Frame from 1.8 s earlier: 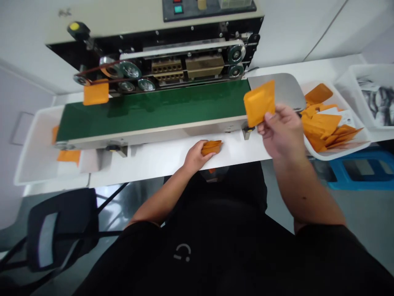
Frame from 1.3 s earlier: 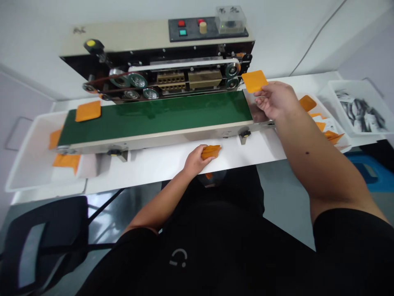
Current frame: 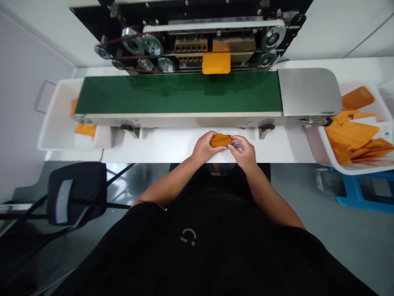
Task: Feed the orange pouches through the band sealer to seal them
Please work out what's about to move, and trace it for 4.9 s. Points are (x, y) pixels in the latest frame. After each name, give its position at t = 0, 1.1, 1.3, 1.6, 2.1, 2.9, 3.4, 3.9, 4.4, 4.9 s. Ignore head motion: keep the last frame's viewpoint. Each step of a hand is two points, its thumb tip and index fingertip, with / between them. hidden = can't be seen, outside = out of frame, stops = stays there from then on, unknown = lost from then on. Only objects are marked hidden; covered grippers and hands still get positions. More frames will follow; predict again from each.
orange pouch: hidden (312, 70) (307, 55) (292, 46) (283, 47) (59, 60) stops
orange pouch: hidden hidden hidden hidden hidden hidden hidden (239, 139) (252, 149) (315, 46)
right hand: (229, 146)/(230, 138) (317, 72)/(323, 74) (308, 67)/(319, 58) (301, 61)/(310, 51) (295, 57)/(305, 50) (241, 135)/(246, 131) (226, 147)/(228, 140) (240, 142)/(244, 136) (254, 144)/(255, 141) (315, 68)/(322, 63)

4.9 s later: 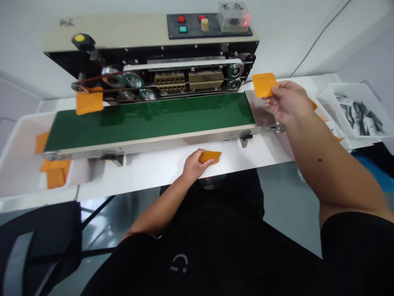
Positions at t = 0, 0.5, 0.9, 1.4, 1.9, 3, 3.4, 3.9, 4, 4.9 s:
orange pouch: (265, 85) (232, 87) (85, 112) (85, 112) (85, 112) (85, 112) (85, 112) (85, 112) (85, 112) hidden
orange pouch: hidden hidden hidden hidden (217, 154) (241, 149) (266, 88) (227, 89) (68, 120) (68, 120)
right hand: (272, 91)/(275, 87) (238, 87)/(242, 87) (234, 127)/(237, 124) (215, 163)/(216, 156) (219, 159)/(221, 151) (251, 144)/(251, 143) (266, 96)/(265, 96) (239, 90)/(239, 91) (244, 93)/(244, 91) (219, 157)/(220, 155)

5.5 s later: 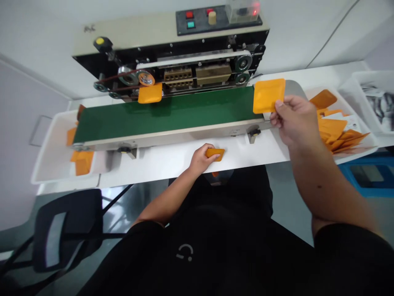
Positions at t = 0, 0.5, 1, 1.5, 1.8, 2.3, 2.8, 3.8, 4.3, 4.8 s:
orange pouch: (269, 95) (242, 89) (223, 84) (223, 84) (223, 84) (223, 84) (223, 84) (223, 84) hidden hidden
orange pouch: (215, 154) (216, 154) (215, 153) (220, 152) (221, 157) (267, 93) (250, 78) (191, 85) stops

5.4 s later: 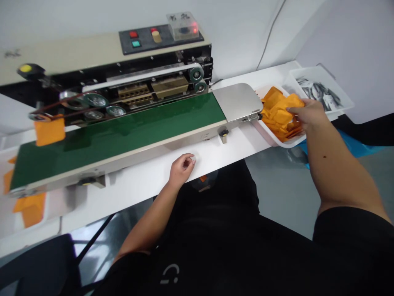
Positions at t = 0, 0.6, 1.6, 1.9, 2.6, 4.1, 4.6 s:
stack of orange and white pouches: (289, 108) (284, 103) (198, 154) (192, 154) (195, 154) (197, 162) (197, 163)
orange pouch: hidden hidden hidden (217, 142) (211, 88) (137, 110) (137, 110)
orange pouch: hidden hidden hidden hidden hidden (222, 89) (205, 88)
left hand: (194, 162)/(193, 157) (195, 163)/(194, 158) (199, 167)/(190, 150) (195, 164)/(187, 151) (196, 165)/(190, 152) (198, 168)/(193, 153) (198, 168)/(194, 153)
right hand: (285, 110)/(288, 103) (282, 116)/(291, 106) (204, 157)/(207, 154) (220, 145)/(221, 143) (219, 92)/(219, 93) (230, 97)/(229, 91) (211, 92)/(210, 91)

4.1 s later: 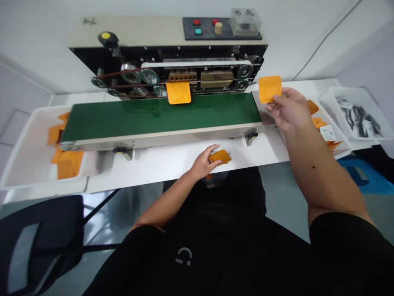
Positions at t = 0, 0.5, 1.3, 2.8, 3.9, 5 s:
orange pouch: (270, 89) (249, 85) (206, 89) (206, 89) (206, 89) hidden
right hand: (274, 99)/(276, 92) (252, 91)/(253, 89) (228, 153)/(227, 152) unknown

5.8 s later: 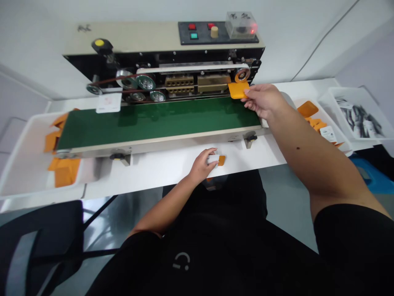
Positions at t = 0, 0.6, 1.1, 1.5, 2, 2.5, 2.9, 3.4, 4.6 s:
orange pouch: (239, 90) (72, 119) (72, 119) (72, 119) (72, 119) (72, 119) (72, 119) (72, 119) hidden
orange pouch: hidden (221, 157) (228, 153) (232, 152) (248, 144) (264, 93) (255, 88) (233, 90) (233, 90)
white printed pouch: hidden (210, 159) (212, 159) (217, 165) (216, 162) (216, 162) (216, 161) (216, 161) (245, 138)
left hand: (217, 162)/(216, 150) (213, 158)/(207, 147) (214, 158)/(210, 147) (219, 165)/(220, 157) (218, 163)/(218, 156) (217, 163)/(218, 155) (217, 163)/(218, 155) (217, 162)/(217, 154) (218, 163)/(210, 147)
right hand: (244, 90)/(245, 92) (221, 164)/(221, 158) (231, 156)/(232, 156) (235, 154)/(235, 153) (252, 141)/(259, 135) (267, 102)/(274, 97) (260, 97)/(263, 90) (247, 94)/(253, 93) (249, 138)/(246, 139)

